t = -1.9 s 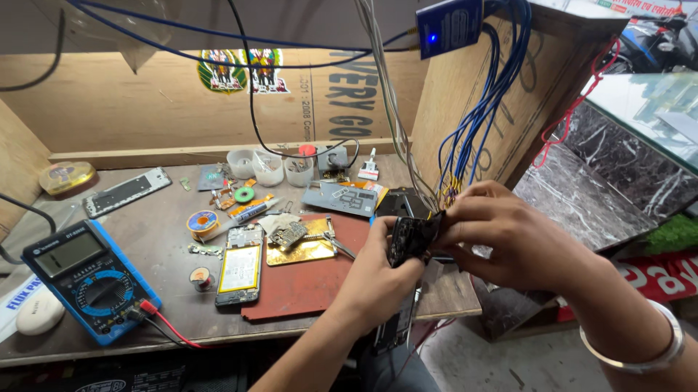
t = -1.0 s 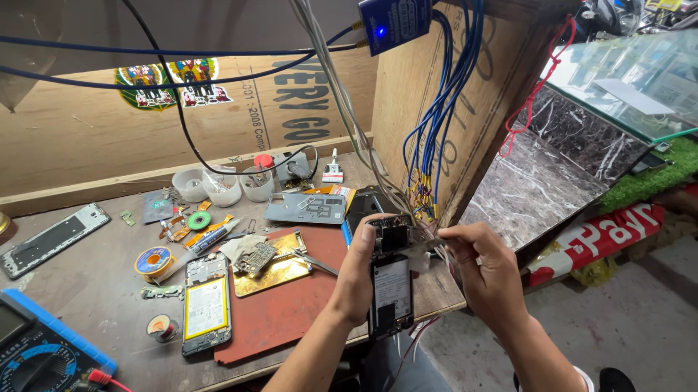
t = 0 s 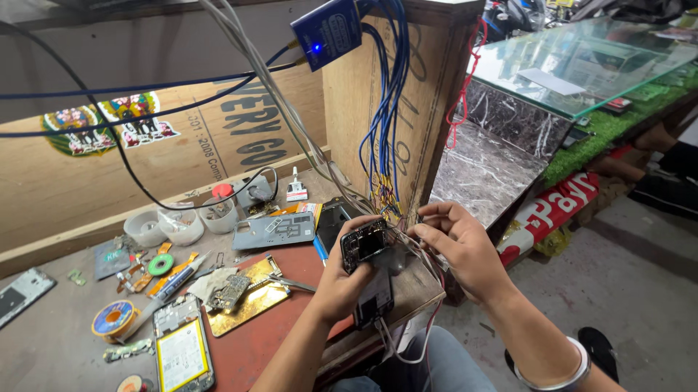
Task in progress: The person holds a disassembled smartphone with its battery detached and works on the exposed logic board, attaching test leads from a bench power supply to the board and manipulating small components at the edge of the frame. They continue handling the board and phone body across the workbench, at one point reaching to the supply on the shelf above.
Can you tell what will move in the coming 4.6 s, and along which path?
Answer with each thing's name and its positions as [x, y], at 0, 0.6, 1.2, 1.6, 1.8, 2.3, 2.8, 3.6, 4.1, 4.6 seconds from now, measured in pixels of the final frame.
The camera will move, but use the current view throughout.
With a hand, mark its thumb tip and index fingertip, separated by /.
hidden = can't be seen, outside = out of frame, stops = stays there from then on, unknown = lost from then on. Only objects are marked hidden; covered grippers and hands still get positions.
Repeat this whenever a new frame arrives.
test lead with red wire: [414, 234] [396, 231] [398, 238] [386, 246] [386, 244] [393, 237] [395, 230] [389, 237] stops
left hand: [375, 263]/[375, 220] [366, 249]/[370, 224] [380, 241]/[385, 214] [379, 239]/[382, 215] [377, 239]/[380, 217] [377, 239]/[377, 214] stops
right hand: [422, 228]/[420, 214] [402, 231]/[402, 212] [397, 246]/[399, 226] [392, 254]/[389, 237] [392, 252]/[388, 237] [396, 242]/[396, 226] [398, 239]/[397, 223] [393, 244]/[389, 231] stops

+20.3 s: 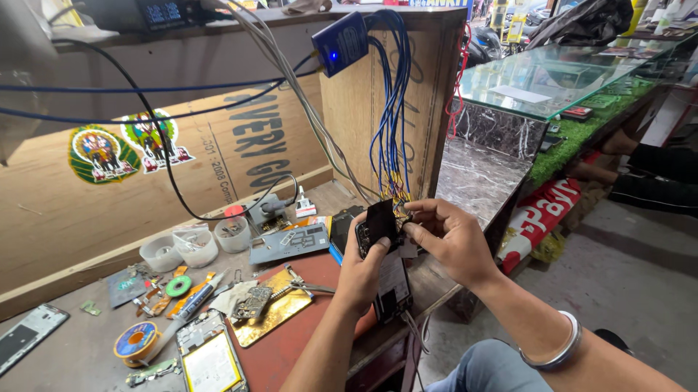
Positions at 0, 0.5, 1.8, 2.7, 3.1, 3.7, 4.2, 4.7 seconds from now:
test lead with red wire: [408, 218] [412, 227] [407, 225] [409, 232] [408, 231] [405, 229] [404, 227] [410, 231]

